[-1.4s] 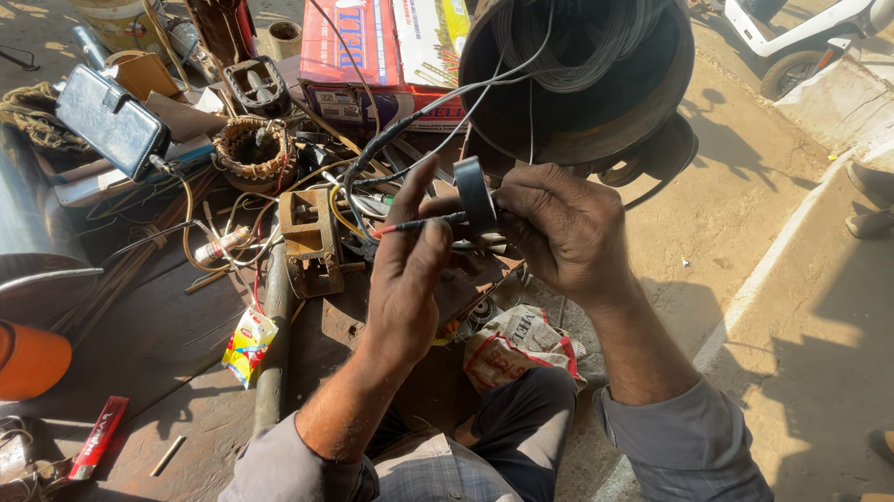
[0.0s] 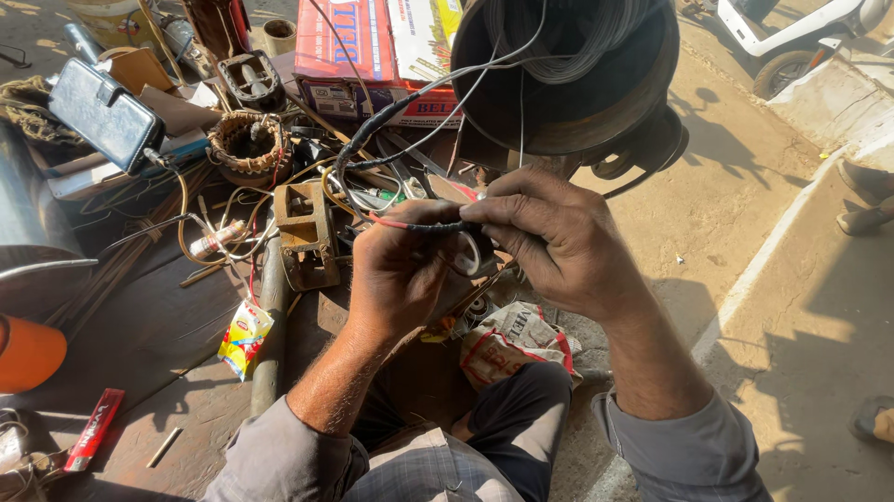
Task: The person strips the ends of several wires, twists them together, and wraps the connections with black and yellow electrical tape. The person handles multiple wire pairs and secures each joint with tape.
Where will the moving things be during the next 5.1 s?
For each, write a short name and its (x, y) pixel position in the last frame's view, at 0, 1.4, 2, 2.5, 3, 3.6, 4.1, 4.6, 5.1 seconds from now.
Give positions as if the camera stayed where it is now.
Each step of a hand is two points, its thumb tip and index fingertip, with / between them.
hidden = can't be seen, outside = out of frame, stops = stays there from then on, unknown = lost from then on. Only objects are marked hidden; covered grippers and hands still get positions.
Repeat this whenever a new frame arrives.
black electrical tape roll with white core: (472, 252) (443, 227) (465, 288) (440, 220) (451, 257) (462, 296) (463, 224) (467, 298) (464, 225)
bundle of spliced wires: (412, 226) (396, 228) (412, 250) (413, 250) (424, 255) (428, 255) (427, 249) (433, 263) (433, 247)
left hand: (460, 239)/(458, 210) (414, 239)/(449, 231) (450, 274)/(458, 248) (433, 297)/(433, 217) (459, 290)/(463, 212) (453, 282)/(468, 265) (431, 288)/(431, 205) (452, 291)/(467, 260) (422, 280)/(451, 208)
right hand: (481, 230)/(473, 211) (462, 250)/(471, 214) (472, 256)/(464, 237) (457, 254)/(478, 234) (470, 241)/(495, 241) (476, 264)/(466, 250) (461, 262)/(488, 247) (479, 278)/(468, 262) (463, 261)/(488, 251)

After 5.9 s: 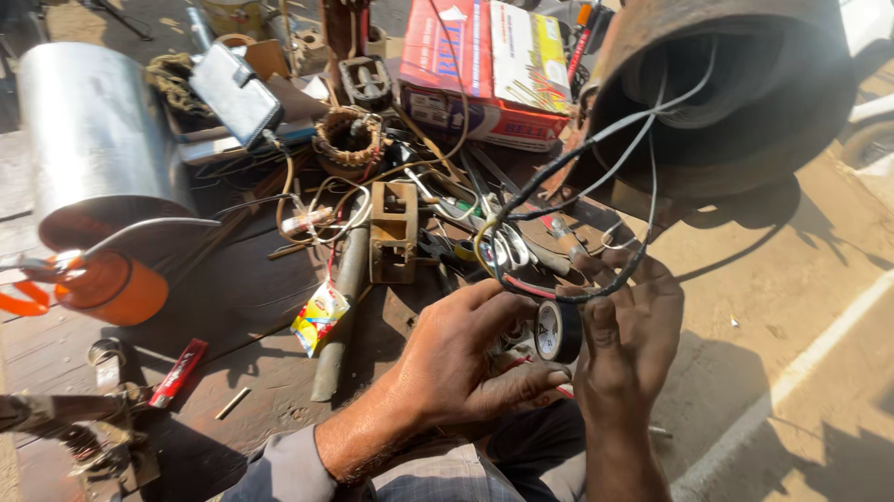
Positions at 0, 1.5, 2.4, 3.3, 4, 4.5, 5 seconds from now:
small yellow-wrapped tape roll: hidden hidden hidden (481, 286) (476, 295) (453, 312) (439, 309)
bundle of spliced wires: (531, 289) (519, 249) (525, 276) (507, 269) stops
left hand: (550, 369)/(530, 314) (518, 269)/(528, 256) (504, 294)/(518, 261) (449, 309)/(442, 278) (472, 328)/(468, 298) (431, 343)/(435, 317) (409, 333)/(420, 307)
right hand: (589, 304)/(608, 263) (503, 394)/(480, 391) (446, 311)/(457, 299) (474, 306)/(477, 287) (481, 329)/(476, 306) (467, 341)/(454, 311) (451, 348)/(448, 317)

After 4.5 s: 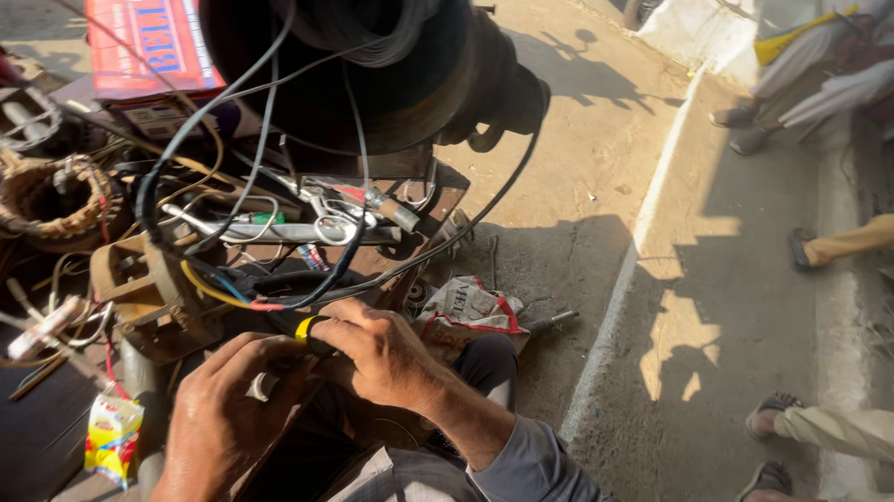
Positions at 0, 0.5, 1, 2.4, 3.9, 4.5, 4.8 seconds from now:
small yellow-wrapped tape roll: (311, 332) (299, 335) (312, 330) (335, 311) (317, 269) hidden hidden
large scissors with silver handles: (330, 218) (330, 218) (330, 218) (330, 218) (433, 383) (400, 391) (402, 360)
strip of yellow tape: hidden hidden hidden (317, 339) hidden (336, 272) (336, 282)
left hand: (301, 376)/(290, 350) (278, 374)/(276, 342) (298, 352)/(284, 336) (336, 356)/(324, 330) (298, 276)/(312, 263) (310, 291)/(322, 277) (317, 293)/(315, 282)
right hand: (345, 349)/(314, 329) (329, 367)/(308, 340) (364, 332)/(328, 314) (349, 345)/(348, 314) (458, 420)/(434, 427) (451, 415)/(414, 431) (415, 391)/(416, 394)

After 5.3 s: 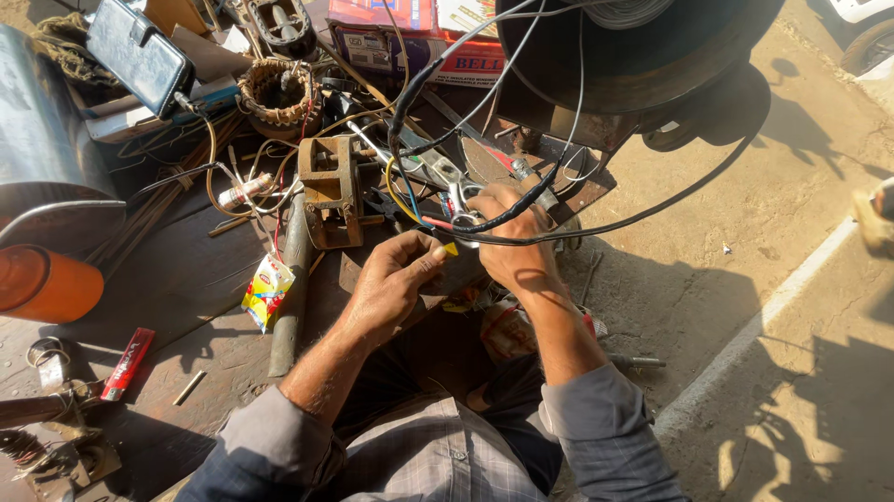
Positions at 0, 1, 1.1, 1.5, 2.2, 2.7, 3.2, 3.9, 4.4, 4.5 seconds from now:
strip of yellow tape: (450, 250) (464, 298) (464, 299) (466, 310) (472, 331) (474, 325) (502, 307) stops
left hand: (444, 252)/(443, 255) (440, 296)/(447, 299) (442, 301)/(450, 304) (450, 313)/(458, 319) (457, 329)/(466, 329) (464, 321)/(468, 328) (467, 317)/(470, 321) stops
right hand: (476, 218)/(480, 213) (477, 301)/(467, 288) (474, 306)/(464, 290) (475, 317)/(474, 303) (484, 329)/(492, 302) (489, 326)/(486, 281) (487, 315)/(500, 292) (490, 315)/(505, 291) (483, 311)/(507, 289) (480, 312)/(503, 291)

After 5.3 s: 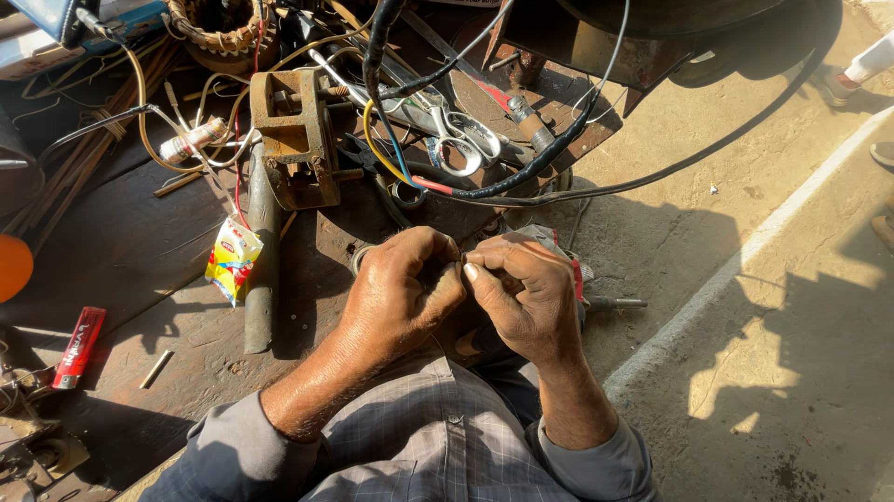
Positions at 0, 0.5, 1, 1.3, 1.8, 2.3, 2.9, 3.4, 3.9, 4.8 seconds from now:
bundle of spliced wires: (433, 185) (433, 185) (433, 185) (433, 185) (433, 185) (433, 185) (433, 185) (462, 212) (479, 184) (439, 178)
strip of yellow tape: hidden hidden hidden (470, 273) (525, 234) hidden hidden hidden hidden hidden
left hand: (460, 273)/(448, 261) (457, 284)/(442, 263) (456, 285)/(445, 268) (451, 281)/(449, 282) (420, 279)/(416, 279) (435, 286)/(443, 268) (371, 164)/(368, 139) (416, 173)/(435, 112) (363, 106)/outside (389, 167)/(392, 98)
right hand: (473, 271)/(472, 262) (470, 267)/(468, 262) (474, 270)/(473, 269) (485, 270)/(478, 273) (561, 237)/(566, 236) (468, 281)/(453, 238) (544, 249)/(528, 230) (502, 184)/(494, 175) (631, 199)/(648, 178) (459, 174)/(445, 162)

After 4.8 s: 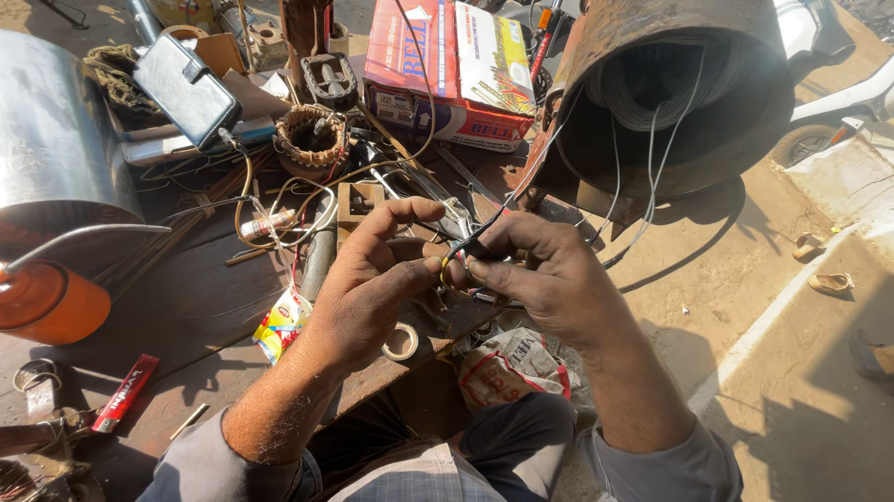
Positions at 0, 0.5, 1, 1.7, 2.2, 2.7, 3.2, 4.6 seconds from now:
left hand: (431, 259)/(436, 209) (450, 273)/(460, 239) (454, 283)/(454, 239) (459, 296)/(450, 236) (460, 299)/(445, 221) (458, 291)/(457, 260) (456, 287)/(458, 269) (463, 266)/(458, 252)
right hand: (483, 270)/(472, 260) (485, 277)/(474, 270) (481, 273)/(466, 264) (472, 274)/(464, 269) (467, 271)/(457, 263) (485, 285)/(465, 270) (484, 296)/(469, 291) (415, 210)/(433, 171)

